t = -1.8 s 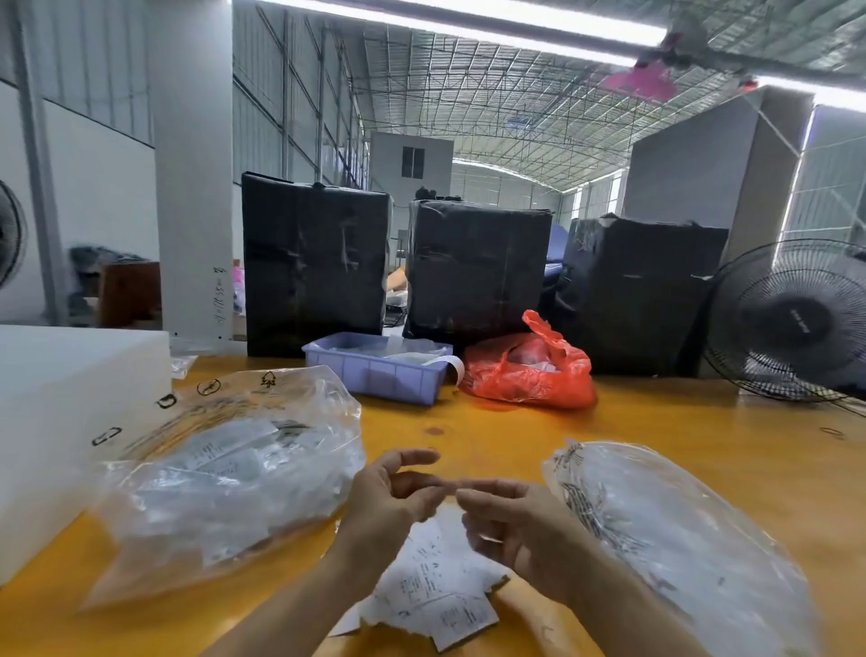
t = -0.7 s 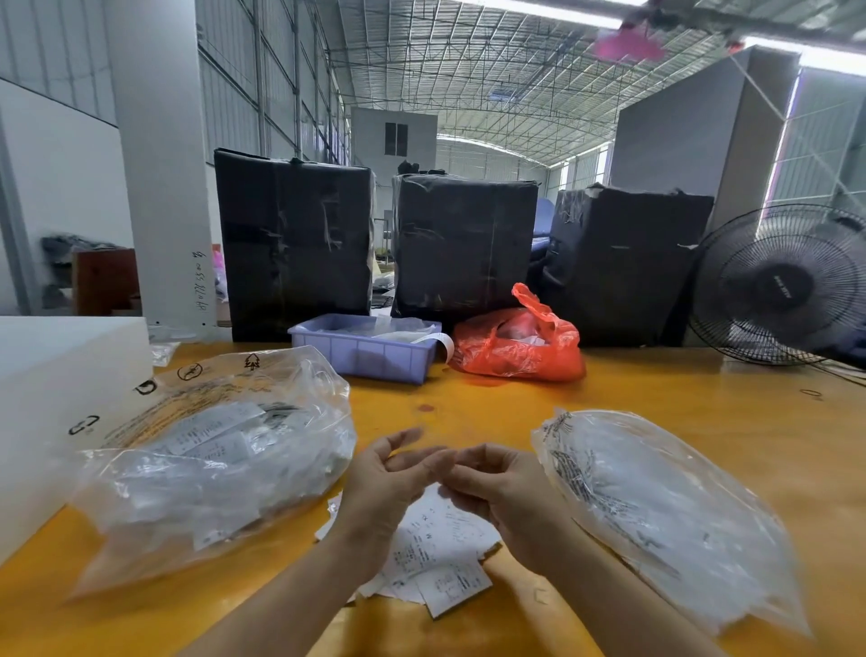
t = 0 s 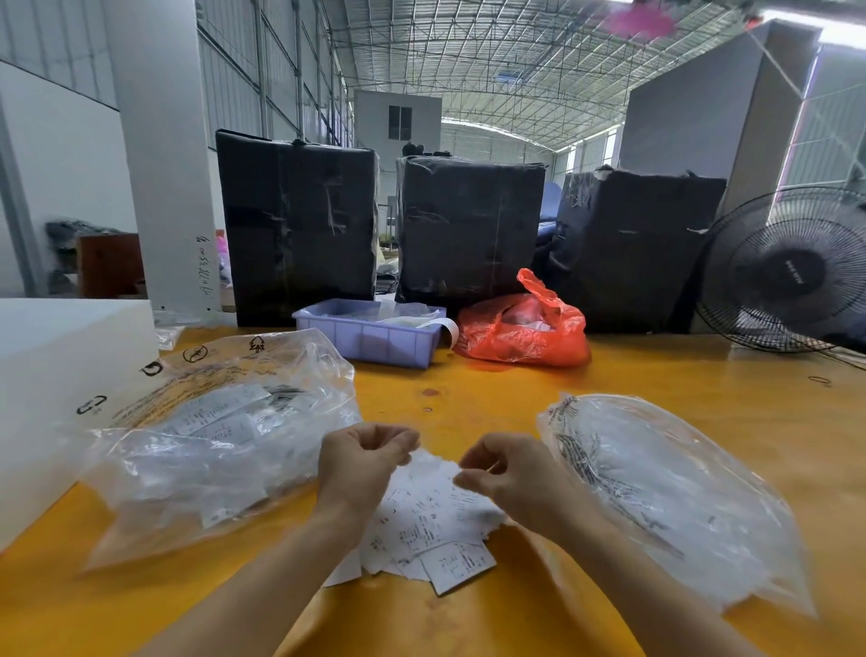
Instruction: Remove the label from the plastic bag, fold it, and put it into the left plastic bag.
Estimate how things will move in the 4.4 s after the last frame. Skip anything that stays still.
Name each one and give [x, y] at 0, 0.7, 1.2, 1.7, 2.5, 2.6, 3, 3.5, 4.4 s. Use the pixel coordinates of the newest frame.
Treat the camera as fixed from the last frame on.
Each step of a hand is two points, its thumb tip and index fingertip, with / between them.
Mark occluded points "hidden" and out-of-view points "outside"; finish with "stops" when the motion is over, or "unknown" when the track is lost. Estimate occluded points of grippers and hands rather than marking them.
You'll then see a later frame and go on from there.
white printed label: hidden [473, 492] [472, 500] [489, 417] [470, 436] [467, 444] [465, 457] [448, 465] [447, 460]
small clear plastic bag: hidden [403, 446] [423, 452] [446, 459] hidden hidden hidden hidden hidden
left hand: [419, 432]/[415, 433] [428, 453]/[412, 437] [433, 443]/[426, 439] [444, 441]/[450, 451] [449, 443]/[455, 451] [444, 443]/[446, 448] [453, 457]/[453, 464] [449, 440]/[453, 457] [446, 439]/[447, 452]
right hand: [451, 473]/[457, 465] [466, 505]/[477, 489] [480, 500]/[470, 486] [475, 423]/[480, 415] [454, 439]/[466, 441] [455, 447]/[464, 447] [448, 466]/[455, 448] [462, 439]/[455, 419] [468, 435]/[460, 431]

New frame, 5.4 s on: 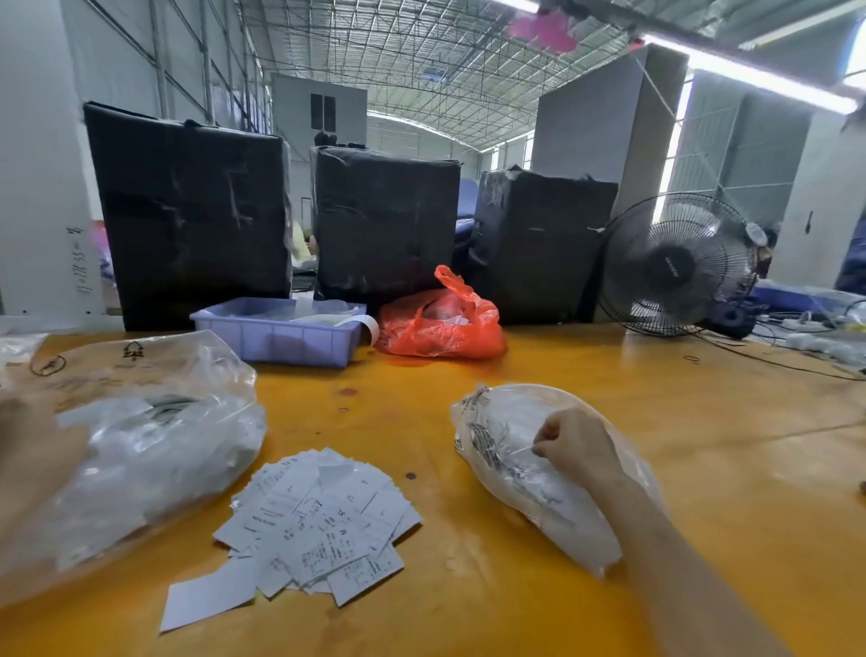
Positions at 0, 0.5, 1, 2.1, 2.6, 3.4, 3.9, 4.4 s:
white printed label: hidden hidden hidden hidden hidden hidden [353, 498] [388, 408]
small clear plastic bag: [522, 451] [457, 446] [360, 438] hidden [318, 418] hidden hidden hidden
right hand: [537, 446]/[536, 448] [522, 383]/[524, 385] [363, 438]/[364, 423] [386, 438]/[379, 443] [315, 480]/[321, 482] [332, 541]/[325, 505] [343, 501]/[353, 496] [371, 418]/[370, 415]

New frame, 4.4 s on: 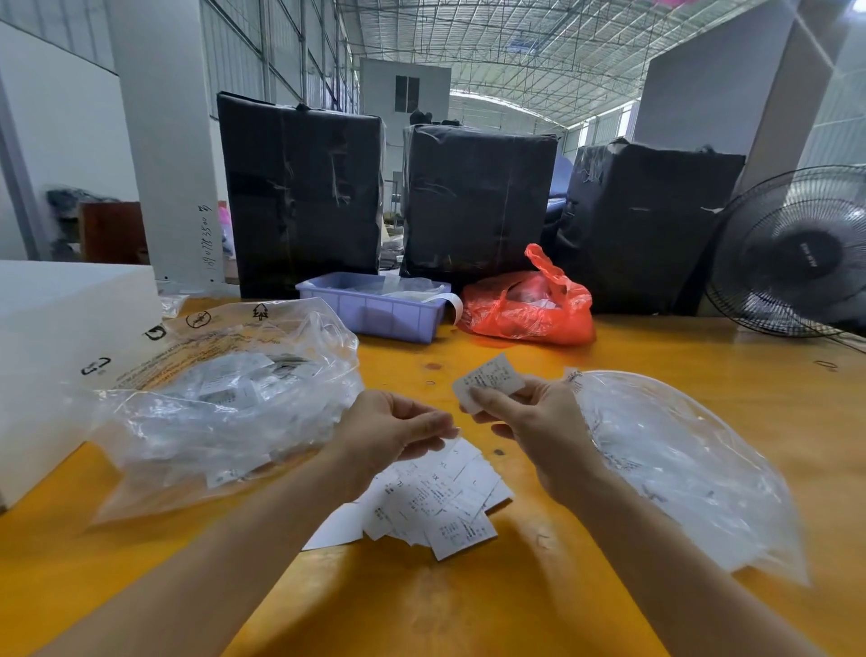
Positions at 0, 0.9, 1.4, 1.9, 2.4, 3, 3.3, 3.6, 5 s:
white printed label: [487, 382] [476, 395] [485, 390] [474, 402] [470, 417] [447, 441] [427, 451] [448, 438] hidden
left hand: [449, 417]/[452, 423] [452, 421]/[457, 422] [455, 429]/[444, 411] [458, 429]/[443, 404] [453, 427]/[439, 406] [447, 409]/[446, 420] [437, 397]/[435, 409] [450, 389]/[449, 407] [268, 364]/[240, 335]
right hand: [470, 389]/[468, 387] [462, 397]/[456, 400] [470, 392]/[465, 393] [458, 409]/[461, 408] [449, 430]/[455, 423] [460, 418]/[464, 392] [440, 416]/[434, 417] [457, 417]/[462, 407] [647, 414]/[634, 410]

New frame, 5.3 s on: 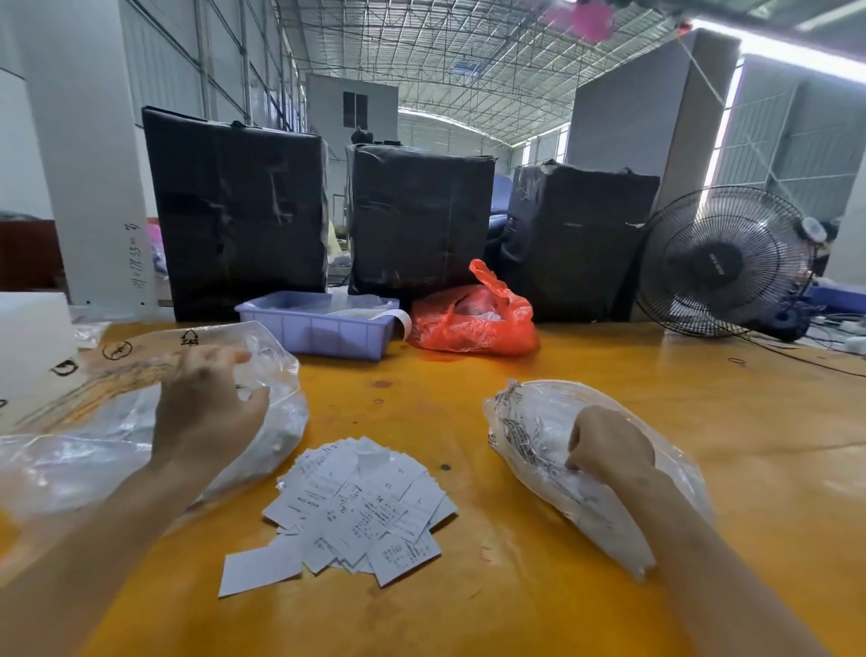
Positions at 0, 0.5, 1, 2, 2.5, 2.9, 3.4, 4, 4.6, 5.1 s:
white printed label: hidden hidden hidden hidden hidden [393, 485] [425, 469] [410, 405] [407, 410] [395, 424]
small clear plastic bag: hidden hidden hidden [396, 408] [353, 432] hidden hidden hidden hidden hidden
left hand: [259, 387]/[242, 353] [311, 392]/[301, 358] [434, 439]/[432, 444] [400, 418]/[398, 420] [353, 419]/[349, 413] [365, 419]/[359, 426] [383, 438]/[378, 435] [398, 451]/[395, 446] [391, 445]/[390, 440] [393, 443]/[387, 447]
right hand: [580, 456]/[580, 444] [576, 393]/[570, 399] [413, 413]/[415, 422] [401, 433]/[403, 434] [361, 536]/[340, 485] [389, 483]/[396, 482] [427, 449]/[426, 455] [414, 407]/[418, 401] [413, 414]/[419, 413] [402, 429]/[399, 422]

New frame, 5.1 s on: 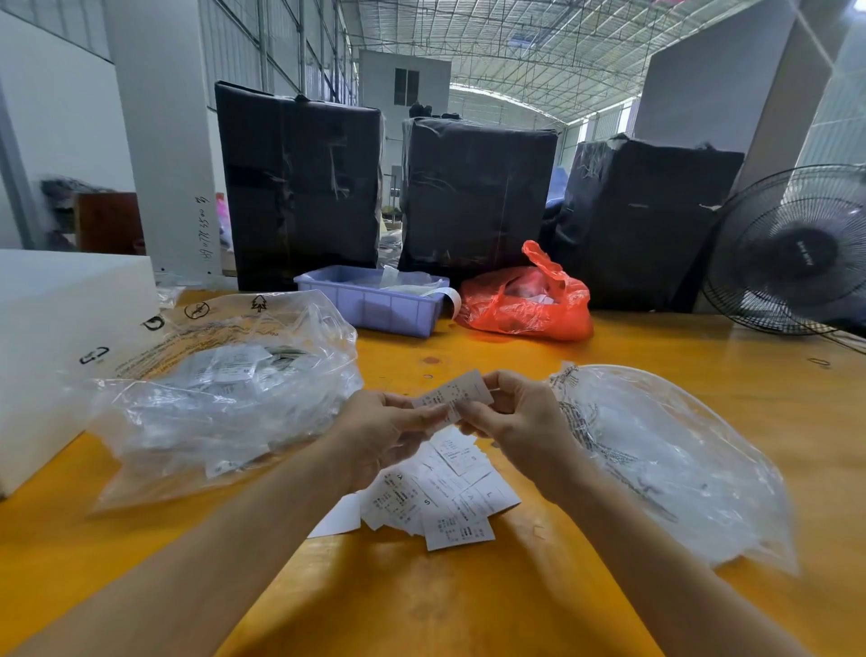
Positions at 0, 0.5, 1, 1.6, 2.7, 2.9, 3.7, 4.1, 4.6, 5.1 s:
white printed label: [452, 397] [445, 423] [451, 422] [469, 416] [448, 435] [434, 430] [252, 328] hidden hidden hidden
small clear plastic bag: hidden hidden hidden hidden hidden hidden hidden hidden [585, 339] [456, 392]
left hand: [450, 415]/[442, 419] [443, 380]/[450, 418] [455, 393]/[461, 419] [469, 439]/[459, 419] [453, 392]/[461, 404] [445, 385]/[448, 393] [231, 332]/[221, 336] [220, 365]/[186, 355] [373, 329]/[353, 308] [454, 402]/[437, 409]
right hand: [459, 402]/[456, 395] [461, 399]/[451, 397] [464, 394]/[454, 381] [475, 389]/[468, 377] [456, 408]/[461, 414] [449, 405]/[438, 406] [626, 443]/[643, 429] [644, 417]/[657, 443] [570, 359]/[574, 357] [447, 422]/[454, 392]

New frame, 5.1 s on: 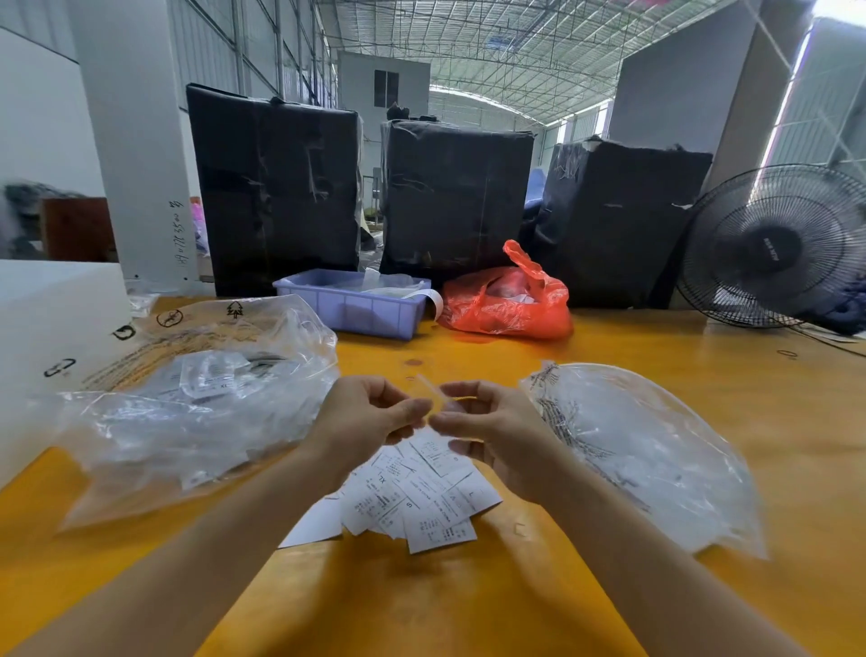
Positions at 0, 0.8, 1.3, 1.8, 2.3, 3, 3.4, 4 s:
white printed label: hidden hidden hidden hidden [471, 402] [441, 421] [457, 383] [455, 389]
small clear plastic bag: [436, 394] [449, 416] [397, 375] hidden hidden hidden hidden hidden
left hand: [434, 404]/[417, 411] [440, 418]/[429, 414] [397, 378]/[390, 383] [400, 388]/[392, 396] [410, 398]/[408, 413] [435, 418]/[426, 421] [435, 416]/[431, 420] [431, 404]/[437, 415]
right hand: [427, 424]/[433, 393] [443, 397]/[456, 371] [442, 417]/[442, 399] [417, 462]/[449, 448] [475, 406]/[475, 412] [441, 411]/[442, 422] [454, 390]/[460, 383] [452, 390]/[460, 388]

